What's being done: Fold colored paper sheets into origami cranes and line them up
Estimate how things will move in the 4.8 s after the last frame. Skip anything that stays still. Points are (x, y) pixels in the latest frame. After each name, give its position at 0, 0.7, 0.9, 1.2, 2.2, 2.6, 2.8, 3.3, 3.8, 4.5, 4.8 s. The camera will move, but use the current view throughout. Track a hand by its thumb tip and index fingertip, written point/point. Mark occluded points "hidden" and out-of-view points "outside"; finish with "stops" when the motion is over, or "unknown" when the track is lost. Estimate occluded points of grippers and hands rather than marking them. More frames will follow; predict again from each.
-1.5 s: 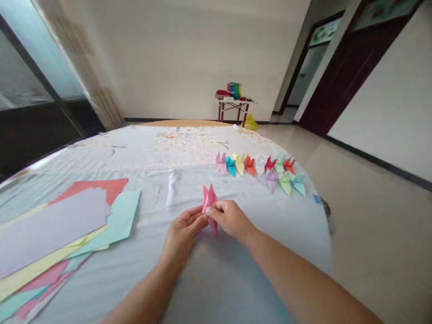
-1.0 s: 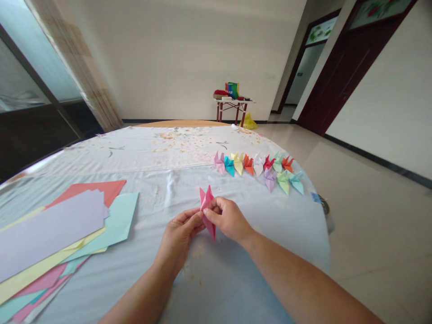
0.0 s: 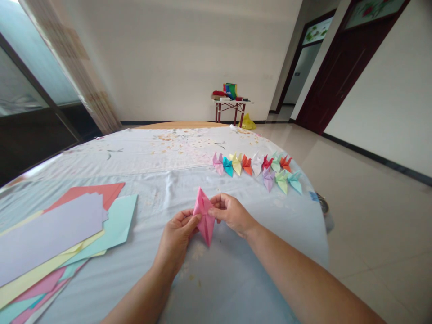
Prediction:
partly folded pink origami paper: (204, 215) (204, 221) (206, 224) (210, 228) (213, 232) (213, 233) (213, 233) (214, 234) (214, 231) (211, 227) (211, 225)
left hand: (202, 215)/(199, 213) (209, 219)/(208, 217) (211, 221)/(210, 218) (216, 225)/(215, 221) (218, 230)/(217, 223) (219, 230)/(219, 224) (218, 230)/(218, 224) (221, 233)/(218, 227) (220, 229)/(220, 225) (213, 226)/(206, 212) (213, 230)/(208, 215)
right hand: (207, 211)/(209, 205) (207, 217)/(209, 209) (208, 215)/(209, 205) (210, 210)/(209, 199) (216, 210)/(217, 210) (216, 209)/(215, 211) (215, 208)/(215, 211) (213, 220)/(209, 215) (212, 216)/(213, 213) (213, 206)/(211, 209) (211, 207)/(210, 210)

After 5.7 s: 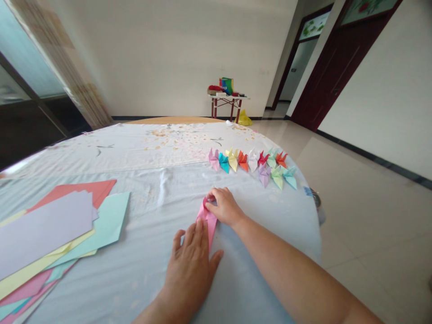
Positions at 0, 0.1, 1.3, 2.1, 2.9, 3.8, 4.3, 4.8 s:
left hand: (217, 251)/(209, 229) (217, 254)/(210, 229) (218, 244)/(208, 230) (217, 244)/(210, 223) (217, 241)/(215, 226) (217, 237)/(214, 226) stops
right hand: (207, 205)/(207, 201) (207, 205)/(207, 204) (200, 204)/(206, 209) (208, 216)/(209, 209) (207, 217)/(208, 208) (209, 201)/(206, 201) (201, 206)/(206, 192) (203, 202)/(206, 193)

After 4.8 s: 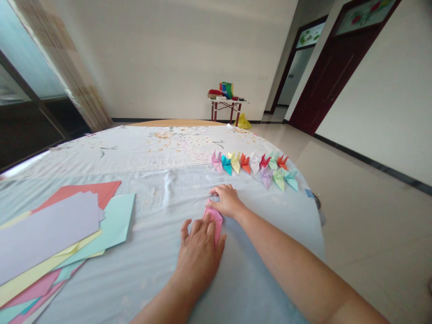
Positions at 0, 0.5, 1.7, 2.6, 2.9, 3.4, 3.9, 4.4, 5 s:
left hand: (222, 235)/(219, 227) (222, 236)/(220, 228) (205, 238)/(214, 230) (210, 232)/(213, 226) (210, 233)/(211, 221) (210, 231)/(214, 217) (204, 228)/(217, 218) (209, 230)/(216, 219) (210, 229)/(215, 219)
right hand: (207, 204)/(210, 194) (209, 190)/(212, 191) (204, 206)/(212, 200) (216, 233)/(214, 229) (216, 233)/(214, 229) (216, 233)/(210, 227) (214, 236)/(210, 234) (214, 237)/(212, 236) (218, 233)/(214, 236)

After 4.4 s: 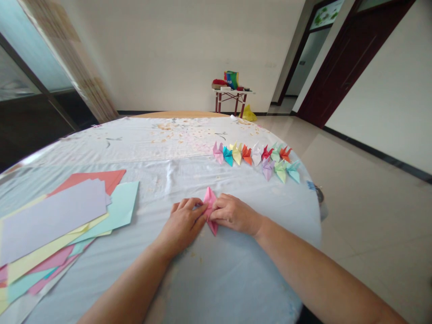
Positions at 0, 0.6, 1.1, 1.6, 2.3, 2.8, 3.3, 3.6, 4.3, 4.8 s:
left hand: (207, 216)/(215, 207) (208, 216)/(213, 206) (210, 218)/(213, 207) (211, 217)/(214, 205) (213, 219)/(216, 212) (210, 217)/(216, 210) (212, 217)/(214, 211) (210, 219)/(213, 209) (211, 221)/(216, 215) (211, 220)/(215, 214)
right hand: (212, 223)/(211, 223) (216, 220)/(212, 222) (215, 216)/(209, 208) (215, 216)/(212, 205) (215, 215)/(213, 207) (215, 216)/(213, 208) (215, 216)/(213, 207) (216, 216)/(213, 206) (211, 208)/(205, 199) (210, 203)/(205, 197)

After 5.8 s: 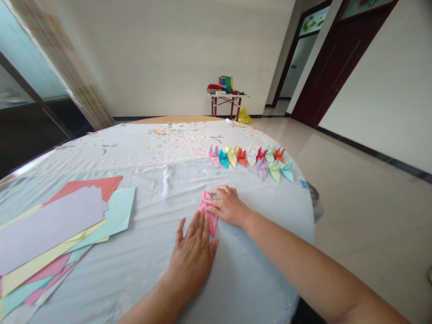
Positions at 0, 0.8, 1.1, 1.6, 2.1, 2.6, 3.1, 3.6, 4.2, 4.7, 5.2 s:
left hand: (216, 241)/(212, 220) (212, 240)/(213, 221) (217, 251)/(221, 229) (205, 218)/(213, 213) (205, 219)/(211, 215) (205, 221)/(214, 205) stops
right hand: (207, 210)/(203, 201) (206, 210)/(203, 201) (205, 212)/(203, 202) (214, 201)/(209, 198) (213, 204)/(208, 200) (213, 204)/(208, 201) (213, 203)/(209, 200) (213, 204)/(208, 201) (213, 204)/(207, 198) (211, 200)/(203, 194) (215, 204)/(208, 200)

